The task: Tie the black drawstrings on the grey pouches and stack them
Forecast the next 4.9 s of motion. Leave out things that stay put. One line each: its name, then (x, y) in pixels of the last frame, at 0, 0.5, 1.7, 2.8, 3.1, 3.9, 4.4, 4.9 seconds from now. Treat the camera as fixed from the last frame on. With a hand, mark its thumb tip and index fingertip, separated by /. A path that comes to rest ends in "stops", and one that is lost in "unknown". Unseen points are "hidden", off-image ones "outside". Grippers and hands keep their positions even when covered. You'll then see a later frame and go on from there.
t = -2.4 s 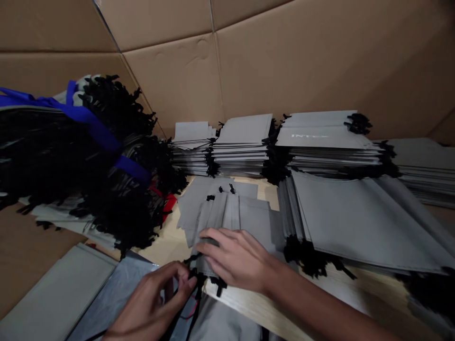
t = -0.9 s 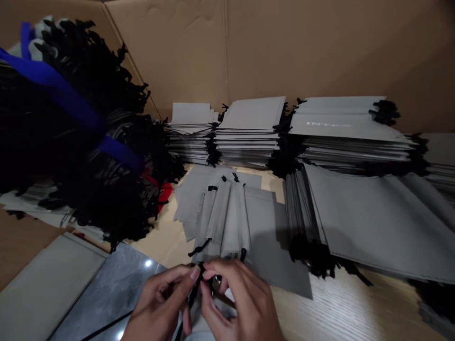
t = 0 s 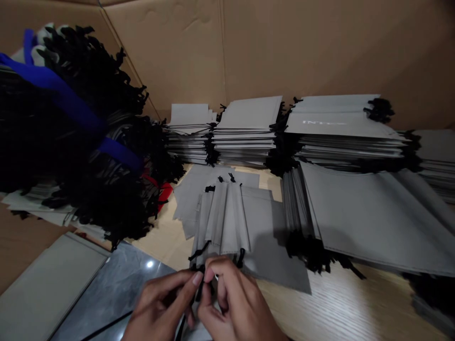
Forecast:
bunch of gathered grey pouches with black drawstrings: (220, 226) (220, 227) (218, 231) (215, 224) (214, 216) stops
left hand: (203, 277)/(202, 300) (195, 282)/(183, 274) (182, 297)/(187, 290) (190, 284)/(173, 277) (185, 273)/(172, 277) (173, 264)/(165, 271) (173, 276)/(168, 267) (168, 278)/(157, 280)
right hand: (217, 292)/(206, 284) (221, 295)/(209, 293) (201, 302)/(197, 310) (212, 286)/(201, 282) (199, 269)/(193, 263) (181, 263)/(179, 258) (180, 263)/(181, 257) (185, 260)/(190, 262)

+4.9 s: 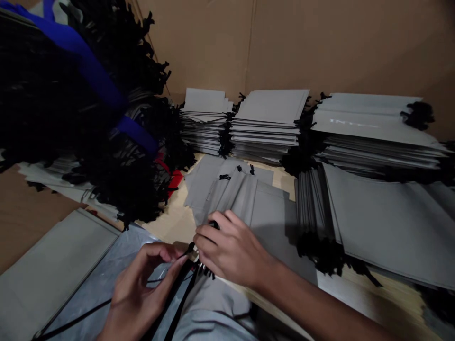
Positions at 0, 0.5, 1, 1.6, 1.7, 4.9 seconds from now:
left hand: (179, 262)/(170, 262) (190, 257)/(187, 237) (189, 253)/(187, 260) (191, 252)/(193, 246) (191, 254)/(195, 249) unknown
right hand: (197, 247)/(202, 249) (195, 249)/(202, 249) (194, 250)/(202, 256) (197, 243)/(201, 247) (197, 244)/(203, 249) (219, 236)/(214, 231)

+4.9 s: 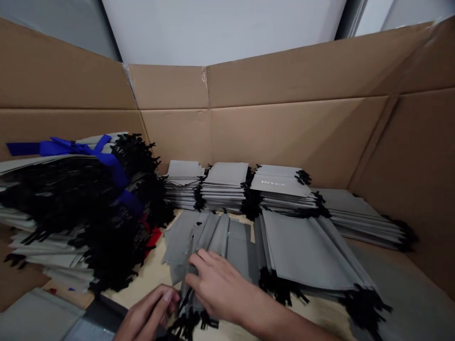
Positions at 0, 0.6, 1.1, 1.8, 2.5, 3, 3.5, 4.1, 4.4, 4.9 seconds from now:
bunch of gathered grey pouches with black drawstrings: (206, 246) (208, 248) (211, 253) (210, 254) (210, 255) (209, 254) (211, 253) stops
right hand: (196, 287)/(191, 283) (207, 286)/(192, 282) (217, 306)/(205, 309) (207, 306)/(207, 307) (206, 307)/(206, 308) (205, 307)/(204, 308) (206, 307)/(204, 307) (207, 305)/(198, 289) (210, 309)/(200, 290) (210, 309)/(202, 288)

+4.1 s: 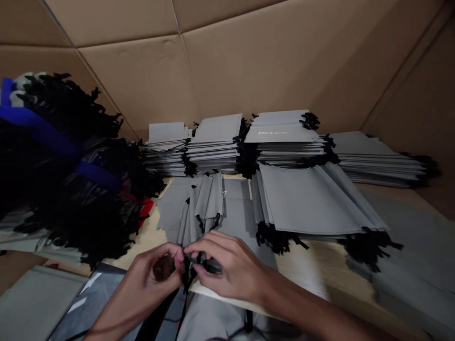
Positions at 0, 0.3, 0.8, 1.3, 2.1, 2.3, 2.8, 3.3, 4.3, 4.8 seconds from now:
left hand: (184, 267)/(183, 269) (184, 272)/(187, 270) (186, 270)/(187, 269) (187, 271)/(187, 269) (191, 272)/(190, 271) (190, 270)/(188, 272) (188, 271)/(186, 273) (184, 276)/(183, 263) (183, 288)/(178, 272) (189, 272)/(175, 259)
right hand: (198, 266)/(186, 255) (201, 270)/(186, 257) (202, 269)/(189, 255) (203, 268)/(190, 254) (205, 277)/(202, 277) (203, 279)/(200, 280) (204, 277)/(196, 279) (198, 283)/(197, 285) (201, 286)/(199, 289) (209, 277)/(206, 287)

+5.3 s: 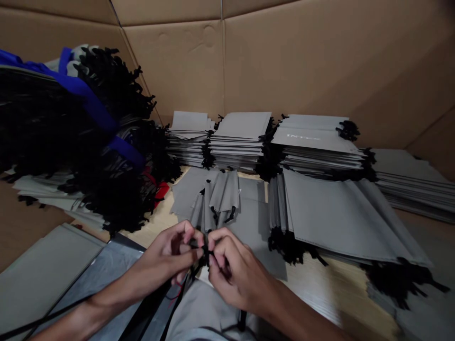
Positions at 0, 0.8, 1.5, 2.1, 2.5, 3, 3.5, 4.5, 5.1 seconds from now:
bunch of gathered grey pouches with black drawstrings: (215, 208) (213, 213) (212, 213) (211, 215) (212, 214) (211, 214) (207, 211) stops
left hand: (208, 251)/(188, 247) (203, 271)/(195, 259) (196, 267)/(203, 260) (192, 270)/(205, 267) (190, 266)/(201, 267) (199, 269)/(202, 260) (188, 269)/(192, 259) (177, 252)/(179, 254) (173, 252)/(171, 257)
right hand: (216, 263)/(222, 269) (210, 272)/(205, 277) (211, 273)/(206, 278) (212, 276)/(204, 280) (214, 275)/(206, 281) (209, 276)/(203, 283) (201, 268)/(179, 248) (193, 251)/(192, 256) (191, 247)/(190, 253)

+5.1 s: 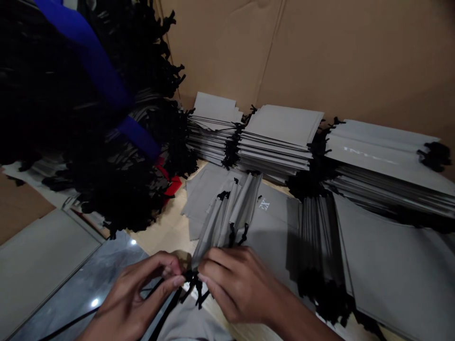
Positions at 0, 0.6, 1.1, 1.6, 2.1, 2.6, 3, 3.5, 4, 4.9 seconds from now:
left hand: (182, 274)/(178, 278) (180, 276)/(173, 288) (173, 274)/(162, 282) (187, 290)/(190, 262) (193, 279)/(194, 275) (190, 274)/(184, 280) (186, 266)/(181, 270) (188, 276)/(194, 263) (189, 280)/(185, 286) (182, 272)/(182, 283)
right hand: (206, 276)/(201, 278) (205, 276)/(202, 279) (203, 276)/(201, 276) (201, 277)/(201, 275) (199, 278)/(199, 273) (207, 283)/(208, 289) (206, 281)/(207, 290) (197, 282)/(201, 277) (202, 286)/(208, 293) (200, 277)/(207, 280)

